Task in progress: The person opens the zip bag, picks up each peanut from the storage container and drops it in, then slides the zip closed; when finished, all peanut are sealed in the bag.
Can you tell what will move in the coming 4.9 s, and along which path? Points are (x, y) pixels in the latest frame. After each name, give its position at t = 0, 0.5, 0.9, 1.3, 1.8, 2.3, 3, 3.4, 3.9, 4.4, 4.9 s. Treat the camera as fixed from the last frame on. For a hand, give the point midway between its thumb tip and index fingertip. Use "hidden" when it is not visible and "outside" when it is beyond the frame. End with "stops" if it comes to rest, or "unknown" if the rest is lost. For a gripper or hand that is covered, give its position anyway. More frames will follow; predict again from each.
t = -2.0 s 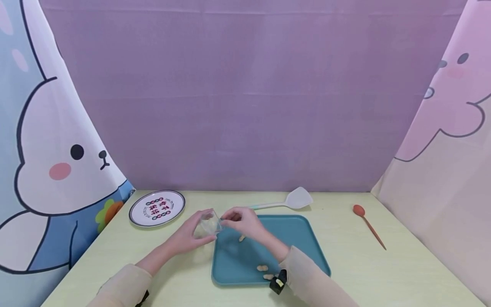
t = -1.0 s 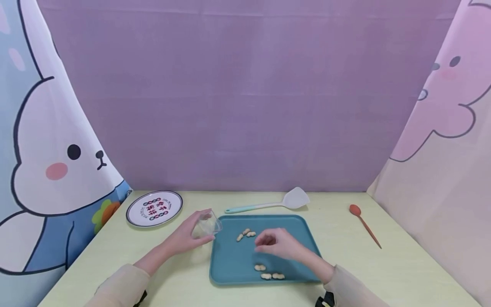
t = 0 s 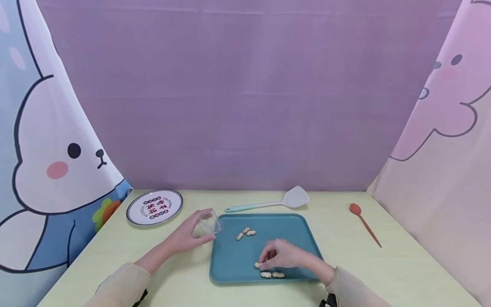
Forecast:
peanut in shell: (259, 265) (257, 249) (243, 228) (227, 219) (213, 220) hidden hidden hidden hidden hidden hidden
peanut in shell: (278, 275) (278, 275) (278, 275) (278, 275) (278, 275) (278, 275) (278, 275) (278, 275) (278, 275) (279, 274) (274, 264)
right hand: (259, 267) (258, 252) (241, 229) (226, 220) (213, 221) (214, 221) (248, 230) (266, 249) (274, 268) (279, 275) (274, 265)

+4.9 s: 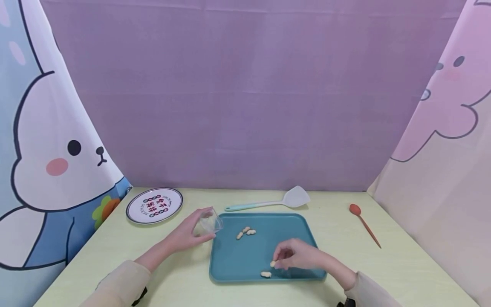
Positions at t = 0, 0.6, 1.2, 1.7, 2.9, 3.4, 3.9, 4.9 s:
peanut in shell: (274, 263) (246, 230) (219, 221) hidden hidden hidden hidden hidden
peanut in shell: (266, 275) (266, 275) (266, 275) (266, 275) (266, 275) (266, 275) (266, 275) (263, 254)
right hand: (273, 265) (245, 233) (219, 222) (214, 223) (258, 250) (262, 269) (265, 275) (262, 257)

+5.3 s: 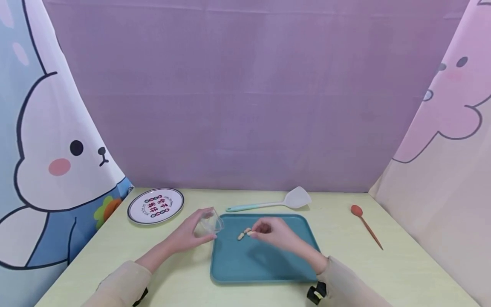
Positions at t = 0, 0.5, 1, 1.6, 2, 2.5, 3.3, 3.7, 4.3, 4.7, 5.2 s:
peanut in shell: (250, 233) (227, 221) hidden hidden hidden hidden hidden hidden hidden hidden hidden
peanut in shell: (252, 233) (252, 233) (252, 233) (252, 233) (252, 233) (252, 233) (252, 233) (252, 231) (241, 213) (224, 215) (214, 217)
right hand: (248, 236) (225, 223) (214, 222) (223, 216) (240, 217) (250, 223) (250, 233) (252, 233) (241, 215) (221, 216) (214, 219)

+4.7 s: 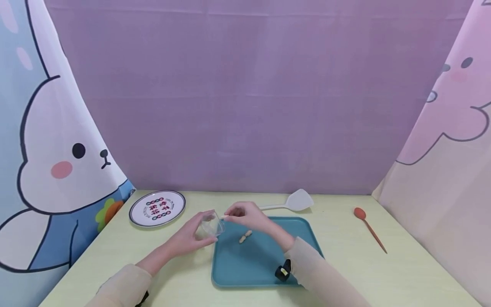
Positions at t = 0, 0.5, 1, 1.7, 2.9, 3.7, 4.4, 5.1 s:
peanut in shell: (225, 217) (215, 220) hidden hidden hidden hidden hidden hidden
peanut in shell: (248, 234) (248, 234) (248, 234) (248, 234) (248, 234) (240, 216) (213, 220) hidden
right hand: (223, 218) (215, 221) (222, 218) (243, 226) (248, 235) (239, 218) (212, 221) (217, 219)

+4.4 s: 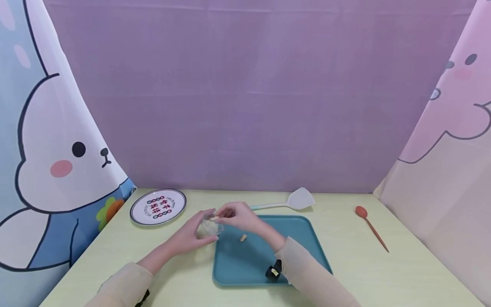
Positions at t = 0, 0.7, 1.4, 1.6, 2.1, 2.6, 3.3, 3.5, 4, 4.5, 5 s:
peanut in shell: (243, 238) (243, 238) (243, 238) (243, 238) (243, 239) (245, 228) (224, 219) (217, 219) hidden hidden hidden
right hand: (213, 220) (219, 218) (239, 229) (241, 234) (243, 239) (244, 230) (222, 218) (218, 220) (218, 221) (220, 231) (220, 231)

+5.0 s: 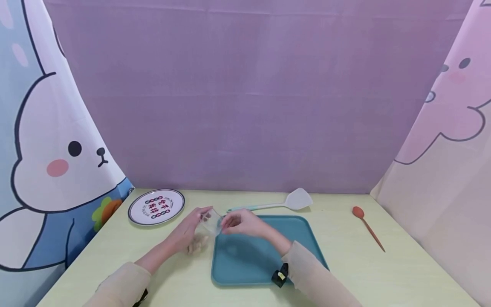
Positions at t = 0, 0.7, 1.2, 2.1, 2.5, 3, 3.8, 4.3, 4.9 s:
clear plastic zip bag: (206, 230) (209, 235) (229, 222) (243, 228) (245, 229) (246, 225) (242, 226) (242, 223) (210, 221)
left hand: (204, 212) (200, 211) (213, 203) (236, 209) (236, 210) (236, 207) (228, 206) (226, 205) (194, 203)
right hand: (220, 231) (219, 214) (236, 197) (241, 208) (241, 210) (244, 207) (256, 208) (257, 207) (227, 209)

